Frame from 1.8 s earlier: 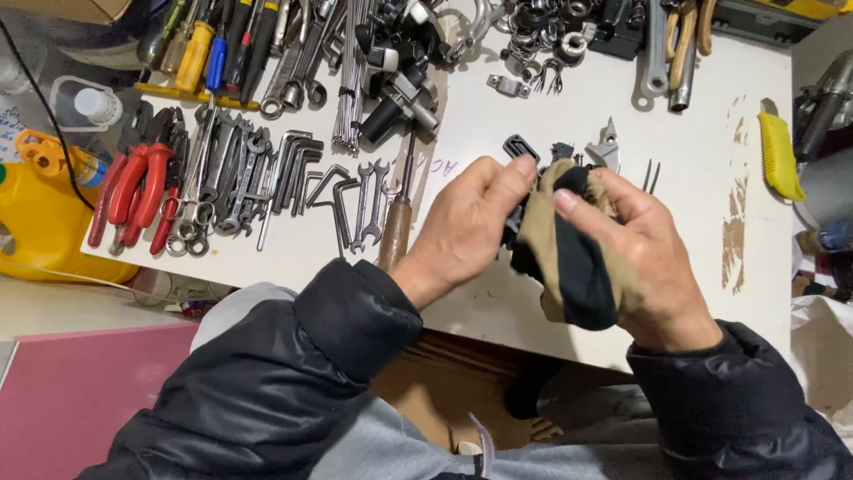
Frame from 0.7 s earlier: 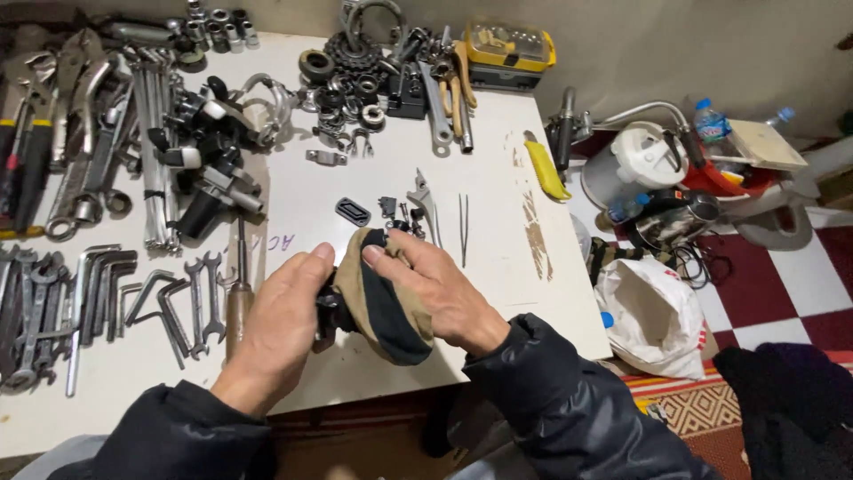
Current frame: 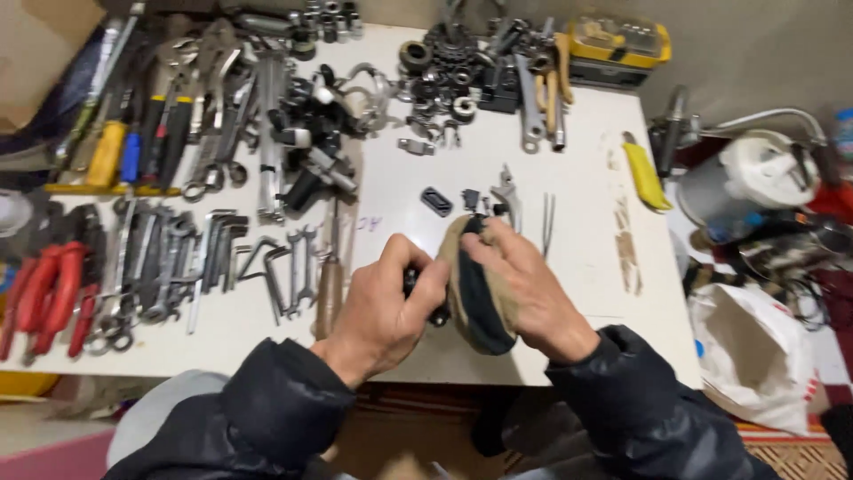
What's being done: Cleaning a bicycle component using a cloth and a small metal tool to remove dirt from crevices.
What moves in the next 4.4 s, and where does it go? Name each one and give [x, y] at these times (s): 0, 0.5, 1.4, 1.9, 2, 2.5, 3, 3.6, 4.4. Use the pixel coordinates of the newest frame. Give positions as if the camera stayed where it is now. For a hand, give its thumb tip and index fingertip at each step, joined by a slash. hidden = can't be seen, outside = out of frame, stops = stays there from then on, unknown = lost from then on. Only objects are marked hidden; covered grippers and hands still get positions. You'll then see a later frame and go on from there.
black bicycle brake housing: [437, 301] [443, 281] [443, 308] [450, 309] [452, 312] [445, 296] [443, 302] [456, 305] [447, 294]
tan and black cloth: [480, 285] [526, 264] [490, 317] [508, 324] [506, 326] [515, 322] [495, 327] [503, 312] [486, 301]
left hand: [448, 263]/[428, 281] [420, 232]/[422, 267] [450, 249]/[433, 284] [444, 245]/[434, 286] [448, 251]/[432, 288] [435, 235]/[415, 276] [438, 247]/[424, 283] [445, 250]/[438, 272] [462, 266]/[434, 295]
right hand: [465, 235]/[469, 262] [521, 204]/[522, 220] [464, 282]/[466, 273] [476, 301]/[478, 283] [473, 303]/[483, 285] [489, 302]/[471, 269] [471, 296]/[475, 285] [488, 268]/[478, 256] [477, 256]/[485, 286]

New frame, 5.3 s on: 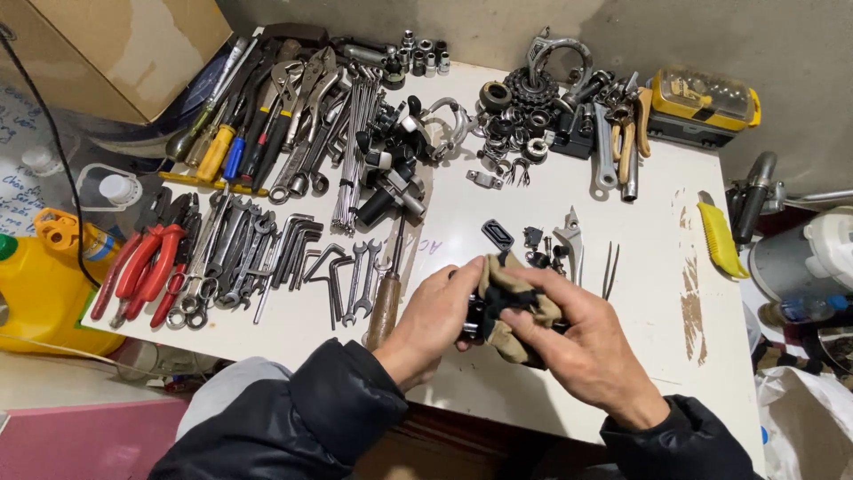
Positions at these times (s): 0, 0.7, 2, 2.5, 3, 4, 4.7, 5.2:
black bicycle brake housing: [476, 317] [491, 301] [482, 297] [495, 298] [505, 291] [478, 297] [482, 294] [483, 291]
tan and black cloth: [520, 311] [526, 316] [528, 281] [539, 284] [562, 285] [521, 295] stops
left hand: [482, 258]/[484, 295] [508, 268]/[486, 301] [478, 263]/[498, 268] [523, 322]/[500, 252] [501, 291]/[505, 263] [471, 265]/[502, 265] stops
right hand: [508, 318]/[497, 272] [529, 282]/[515, 265] [507, 270]/[516, 221] [510, 284]/[515, 236] [562, 255]/[558, 234] [527, 288]/[514, 269] [522, 292]/[521, 275] [531, 287]/[524, 272]

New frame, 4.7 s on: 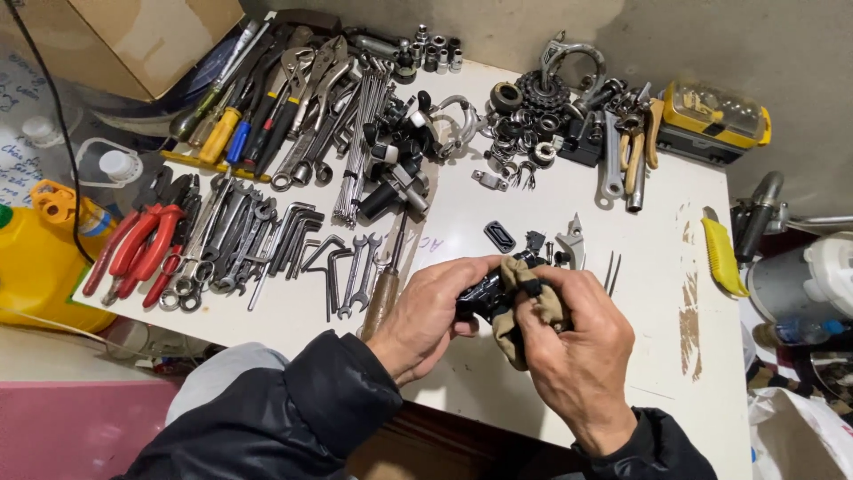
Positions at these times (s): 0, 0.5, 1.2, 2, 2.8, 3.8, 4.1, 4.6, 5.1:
black bicycle brake housing: [485, 295] [486, 292] [489, 284] [496, 288] [502, 297] [509, 292] [501, 300] [499, 307] [500, 308]
tan and black cloth: [526, 307] [526, 302] [520, 314] [548, 297] [528, 302] [545, 292] [527, 307] [514, 309] [516, 307]
left hand: [479, 262]/[513, 260] [475, 264]/[510, 263] [478, 261]/[507, 258] [507, 312]/[505, 252] [515, 319]/[507, 258] [501, 328]/[507, 257] [492, 325]/[502, 259] stops
right hand: [527, 296]/[527, 278] [536, 292]/[530, 276] [519, 301]/[518, 289] [559, 288]/[543, 265] [540, 294]/[524, 277] [552, 286]/[545, 268] [535, 303]/[527, 277] [527, 310]/[506, 295] [528, 309]/[505, 295]

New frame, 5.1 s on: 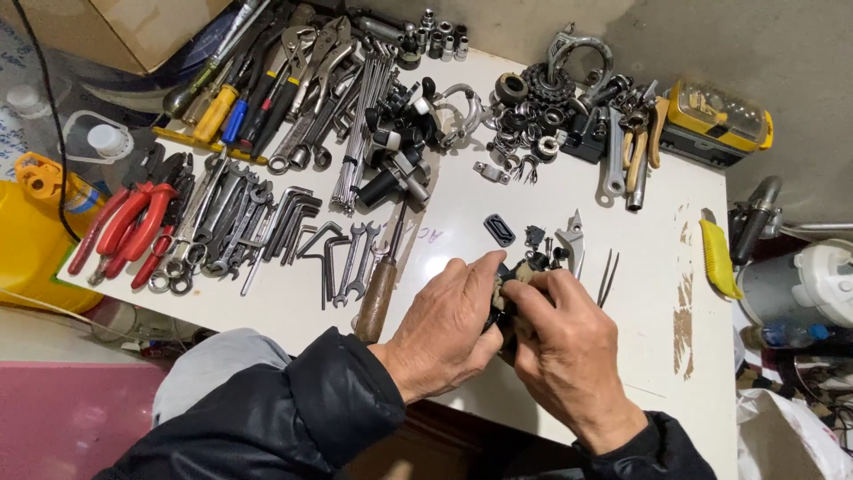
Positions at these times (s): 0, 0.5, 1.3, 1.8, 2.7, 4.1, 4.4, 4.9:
black bicycle brake housing: [500, 301] [501, 289] [494, 323] [489, 323] [494, 314] [476, 303] [487, 317] [493, 327]
tan and black cloth: [516, 301] [562, 300] [560, 329] [552, 324] [553, 326] [537, 341] [535, 338] [542, 348]
left hand: [488, 324]/[502, 256] [501, 311]/[505, 273] [513, 305]/[514, 314] [510, 302]/[511, 312] [502, 266]/[495, 278] [512, 277]/[482, 299] [493, 263]/[491, 303] [505, 269]/[496, 313]
right hand: [528, 304]/[505, 289] [565, 288]/[558, 267] [551, 302]/[542, 285] [558, 305]/[542, 284] [554, 287]/[538, 271] [540, 308]/[549, 304] [528, 330]/[525, 322] [537, 323]/[553, 319]

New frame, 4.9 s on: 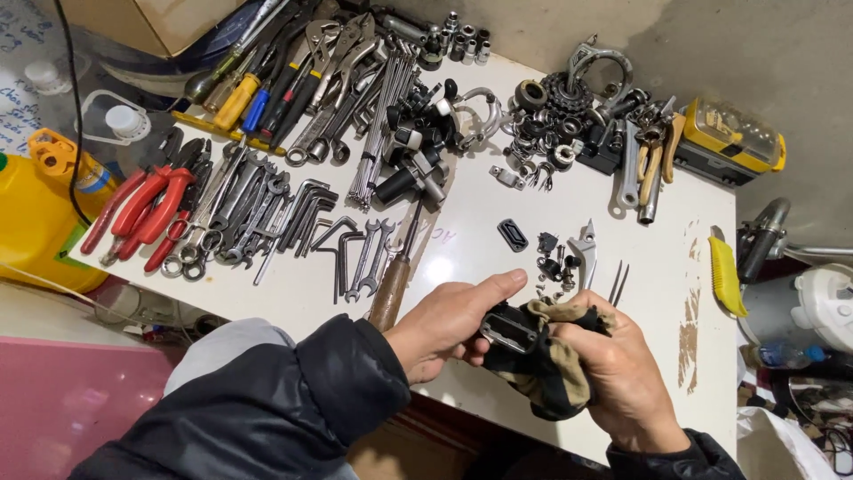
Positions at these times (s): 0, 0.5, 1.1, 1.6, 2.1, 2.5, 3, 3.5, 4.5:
black bicycle brake housing: [508, 332] [505, 336] [498, 313] [508, 325] [512, 335] [496, 317] [513, 316] [504, 318] [504, 298]
tan and black cloth: [553, 355] [552, 359] [551, 348] [553, 353] [558, 362] [541, 350] [575, 336] [551, 356] [558, 323]
left hand: [522, 274]/[510, 318] [510, 282]/[493, 316] [502, 262]/[509, 303] [507, 268]/[509, 304] [510, 277]/[512, 315] [497, 268]/[492, 308] [508, 260]/[515, 299] [502, 263]/[510, 305] [495, 251]/[510, 295]
right hand: [549, 330]/[565, 327] [539, 351]/[551, 343] [554, 338]/[543, 316] [541, 326]/[540, 317] [544, 336]/[554, 328] [532, 345]/[539, 345] [577, 307]/[574, 296] [547, 321]/[540, 313] [580, 332]/[574, 298]

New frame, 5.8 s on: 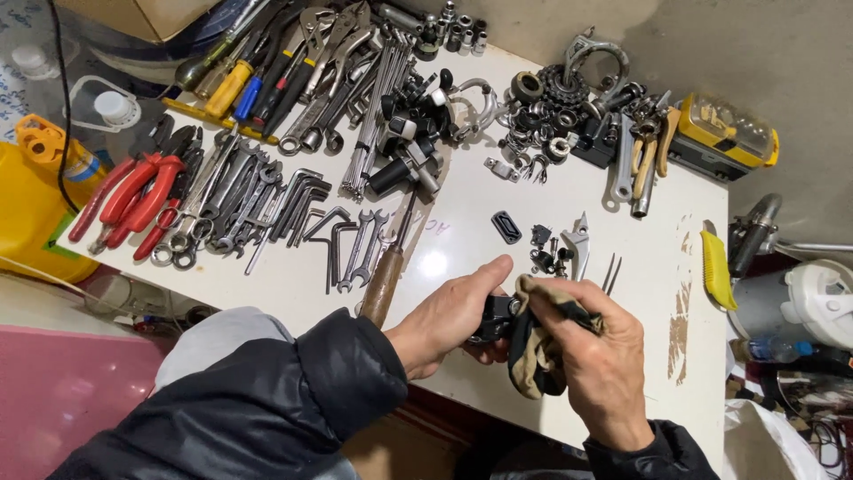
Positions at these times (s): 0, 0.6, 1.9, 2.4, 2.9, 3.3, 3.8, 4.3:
black bicycle brake housing: [497, 319] [492, 317] [515, 341] [506, 340] [498, 321] [484, 308] [489, 298] [492, 291]
tan and black cloth: [544, 333] [523, 325] [538, 351] [526, 354] [532, 327] [514, 344] stops
left hand: [508, 255]/[510, 334] [506, 240]/[536, 294] [531, 272]/[531, 288] [530, 271]/[537, 287] [505, 262]/[515, 296] [506, 261]/[512, 261] [515, 261]/[490, 253] [517, 262]/[488, 251]
right hand: [536, 304]/[529, 281] [519, 312]/[511, 285] [534, 328]/[522, 298] [522, 327]/[518, 321] [533, 308]/[526, 282] [504, 317]/[495, 302] [515, 305]/[509, 292] [517, 318]/[509, 295]

